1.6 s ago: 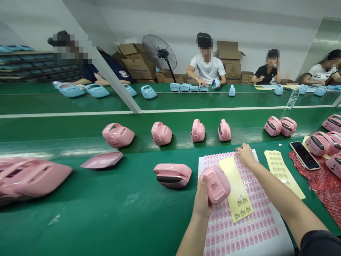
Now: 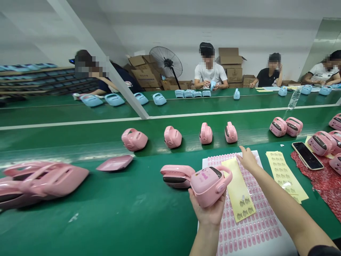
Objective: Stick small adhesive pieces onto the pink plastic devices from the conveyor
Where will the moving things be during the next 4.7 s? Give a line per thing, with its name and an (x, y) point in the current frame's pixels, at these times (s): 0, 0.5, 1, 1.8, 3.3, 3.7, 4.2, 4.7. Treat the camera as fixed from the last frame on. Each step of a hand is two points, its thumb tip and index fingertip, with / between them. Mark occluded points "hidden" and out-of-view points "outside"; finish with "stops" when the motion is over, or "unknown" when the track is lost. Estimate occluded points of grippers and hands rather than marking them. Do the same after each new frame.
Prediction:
pink plastic device with handle: (210, 185) (224, 189) (233, 195) (235, 200) (263, 126) stops
pink plastic device with handle: (231, 133) (231, 133) (231, 133) (231, 133) (239, 131) (231, 172) (220, 188) (224, 183)
left hand: (193, 185)/(203, 174) (228, 210)/(209, 173) (236, 218)/(222, 177) (237, 225)/(224, 181) (233, 186)/(234, 175) (221, 197)/(222, 169) (209, 180)/(212, 173) (218, 173)/(219, 170)
right hand: (238, 156)/(237, 153) (232, 164)/(233, 165) (234, 187)/(237, 187) (239, 192)/(235, 187) (238, 130)/(239, 131) (246, 157)/(247, 164) (249, 195)/(246, 198) (247, 197)/(247, 199)

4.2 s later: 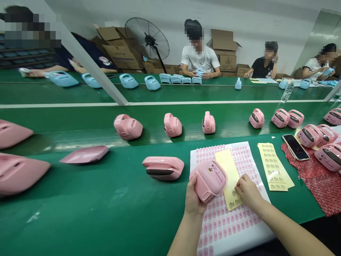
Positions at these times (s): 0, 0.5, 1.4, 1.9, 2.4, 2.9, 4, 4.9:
pink plastic device with handle: (209, 181) (214, 176) (224, 177) (225, 178) (225, 178) (213, 175) (201, 176) (201, 177)
left hand: (197, 172)/(202, 165) (208, 165)/(208, 162) (219, 167)/(218, 160) (219, 168)/(218, 160) (226, 174)/(217, 160) (212, 170)/(209, 161) (188, 179)/(196, 167) (189, 179)/(196, 167)
right hand: (238, 186)/(235, 189) (237, 188)/(236, 189) (229, 176)/(232, 174) (228, 174)/(230, 173) (229, 171)/(230, 173) (241, 184)/(240, 186) (212, 169)/(213, 172) (217, 163)/(221, 160)

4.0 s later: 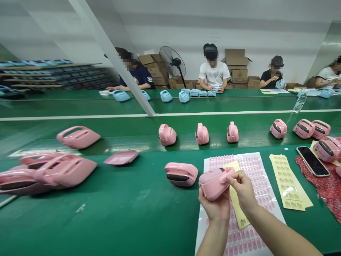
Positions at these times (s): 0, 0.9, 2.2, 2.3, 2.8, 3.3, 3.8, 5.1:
pink plastic device with handle: (215, 183) (215, 185) (235, 196) (235, 196) (237, 201) (248, 206) (261, 129) (266, 129)
pink plastic device with handle: (232, 132) (232, 132) (232, 132) (232, 132) (232, 132) (232, 132) (232, 132) (223, 178)
left hand: (203, 186)/(210, 174) (204, 186)/(210, 174) (226, 217)/(223, 184) (226, 217)/(222, 184) (229, 222)/(224, 189) (241, 238)/(229, 183) (238, 188)/(238, 177) (215, 172)/(219, 167)
right hand: (226, 177)/(226, 181) (230, 172)/(233, 169) (233, 187)/(234, 191) (234, 187)/(235, 191) (236, 194)/(232, 192) (243, 178)/(242, 182) (263, 128)/(264, 130) (251, 198)/(247, 192)

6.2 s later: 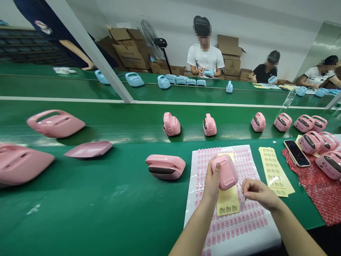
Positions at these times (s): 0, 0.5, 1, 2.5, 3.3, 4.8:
pink plastic device with handle: (225, 171) (228, 173) (228, 173) (217, 178) (207, 172) (197, 189)
left hand: (218, 161)/(218, 156) (222, 162)/(221, 156) (222, 162)/(220, 156) (211, 172)/(211, 160) (191, 175)/(204, 165) (186, 194)/(185, 173)
right hand: (242, 192)/(245, 194) (231, 168)/(234, 171) (230, 168)/(232, 170) (235, 167)/(232, 162) (220, 169)/(220, 175) (215, 148)/(215, 151)

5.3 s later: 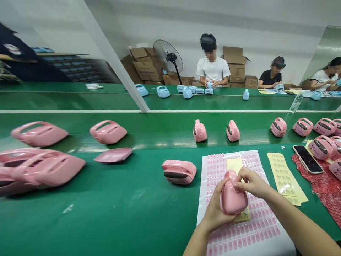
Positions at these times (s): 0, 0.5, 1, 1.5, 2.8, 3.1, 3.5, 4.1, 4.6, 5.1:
pink plastic device with handle: (233, 194) (235, 194) (234, 194) (235, 194) (261, 126) stops
pink plastic device with handle: (233, 131) (233, 131) (233, 131) (233, 131) (238, 127) (236, 132) (231, 174) (236, 179) (240, 182) (239, 183)
left hand: (235, 214)/(227, 181) (237, 213)/(228, 181) (239, 213)/(229, 182) (238, 213)/(228, 181) (233, 185)/(234, 173) (230, 175)/(228, 167) (219, 182)/(224, 167) (227, 169)/(229, 167) (235, 171)/(229, 164) (233, 171)/(230, 165)
right hand: (233, 187)/(236, 189) (236, 187)/(236, 190) (238, 194)/(235, 184) (236, 191)/(236, 176) (243, 125)/(244, 123) (245, 130)/(243, 131) (238, 170)/(235, 171) (250, 199)/(245, 194) (255, 207)/(255, 209) (250, 208)/(248, 210)

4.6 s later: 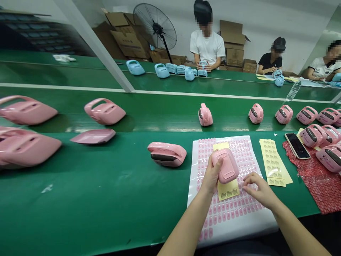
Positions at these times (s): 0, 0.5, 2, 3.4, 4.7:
pink plastic device with handle: (225, 166) (224, 165) (230, 166) (213, 168) (204, 161)
left hand: (223, 156)/(218, 149) (221, 155)/(220, 150) (227, 159)/(223, 150) (207, 164)/(215, 160) (192, 164)/(206, 153)
right hand: (242, 189)/(242, 190) (238, 189)/(236, 191) (231, 161)/(232, 163) (213, 141)/(211, 141) (217, 158)/(215, 163)

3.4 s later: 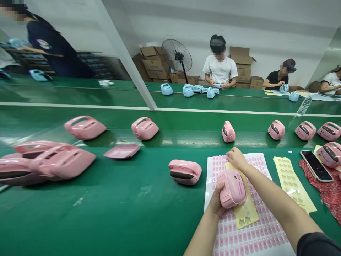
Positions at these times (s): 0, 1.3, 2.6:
pink plastic device with handle: (231, 188) (224, 180) (210, 191)
left hand: (224, 182)/(232, 178) (211, 182)/(224, 171) (197, 195)/(206, 178)
right hand: (228, 157)/(225, 156) (237, 177)/(234, 182) (224, 157)/(223, 157)

